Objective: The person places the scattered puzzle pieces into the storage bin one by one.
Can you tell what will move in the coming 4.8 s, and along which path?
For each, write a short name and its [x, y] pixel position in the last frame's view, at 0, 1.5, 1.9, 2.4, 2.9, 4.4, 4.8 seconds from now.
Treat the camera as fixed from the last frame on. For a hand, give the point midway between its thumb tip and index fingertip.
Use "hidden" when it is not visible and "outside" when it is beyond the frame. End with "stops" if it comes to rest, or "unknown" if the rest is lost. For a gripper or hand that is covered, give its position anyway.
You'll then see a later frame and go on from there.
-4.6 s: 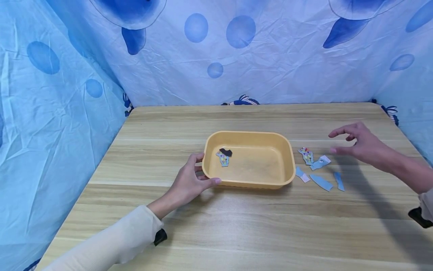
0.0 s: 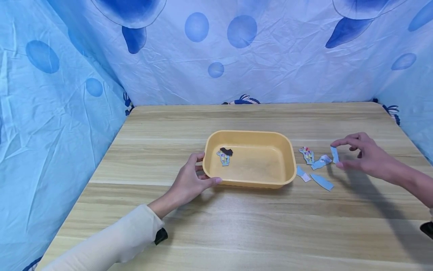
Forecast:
small light blue strip puzzle piece: [335, 154] [301, 135] [289, 133] [271, 136] [257, 140] [245, 160] [245, 160]
right hand: [334, 155] [298, 135] [286, 133] [268, 136] [253, 140] [257, 139] [267, 135]

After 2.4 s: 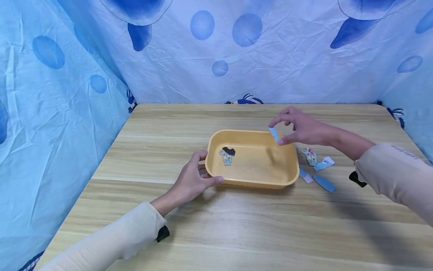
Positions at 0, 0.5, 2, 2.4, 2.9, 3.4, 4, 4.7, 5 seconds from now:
small light blue strip puzzle piece: [275, 135] [260, 138] [248, 158] stops
right hand: [271, 134] [256, 138] [260, 137] [271, 134] [283, 133] [290, 132] [298, 133] [308, 139] [313, 143]

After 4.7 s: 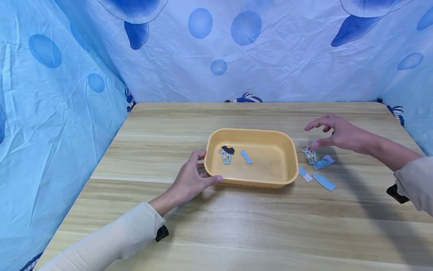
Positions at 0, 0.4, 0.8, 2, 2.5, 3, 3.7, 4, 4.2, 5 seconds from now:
long blue puzzle piece with pink end: [323, 162] [323, 162] [323, 162] [323, 162] [324, 162] [323, 163] [321, 162] [324, 162] [325, 161] [324, 152]
right hand: [307, 137] [312, 141] [315, 150] [322, 161] [326, 160] [327, 162] [326, 162] [328, 161] [330, 160] [330, 150]

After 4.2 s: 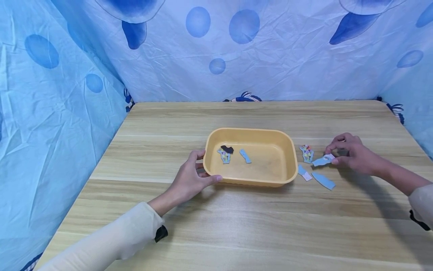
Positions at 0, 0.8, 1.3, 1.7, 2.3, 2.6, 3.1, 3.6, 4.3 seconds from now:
long blue puzzle piece with pink end: [324, 160] [323, 150] [321, 143] [317, 139] [309, 135] [298, 133] [283, 134] [272, 137] [259, 142]
right hand: [330, 159] [329, 149] [327, 142] [323, 137] [314, 132] [303, 130] [288, 131] [277, 135] [264, 140]

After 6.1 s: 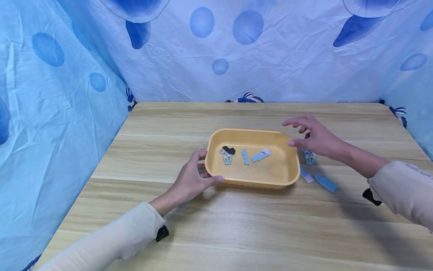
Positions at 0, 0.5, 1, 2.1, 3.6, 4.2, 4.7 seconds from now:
right hand: [283, 134] [296, 127] [304, 135] [314, 144] [312, 150] [308, 153] [305, 157]

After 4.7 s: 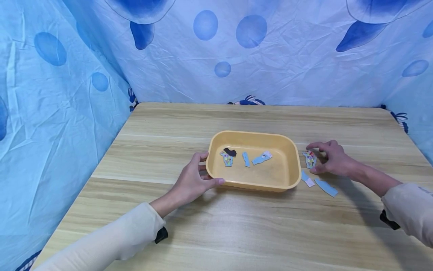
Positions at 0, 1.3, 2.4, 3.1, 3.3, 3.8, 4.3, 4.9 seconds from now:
colorful patterned puzzle piece: [310, 159] [312, 155] [309, 143] [298, 141] [295, 142] [285, 146] [278, 152] [273, 165]
right hand: [306, 161] [310, 157] [306, 143] [296, 141] [293, 142] [282, 146] [273, 153] [274, 153]

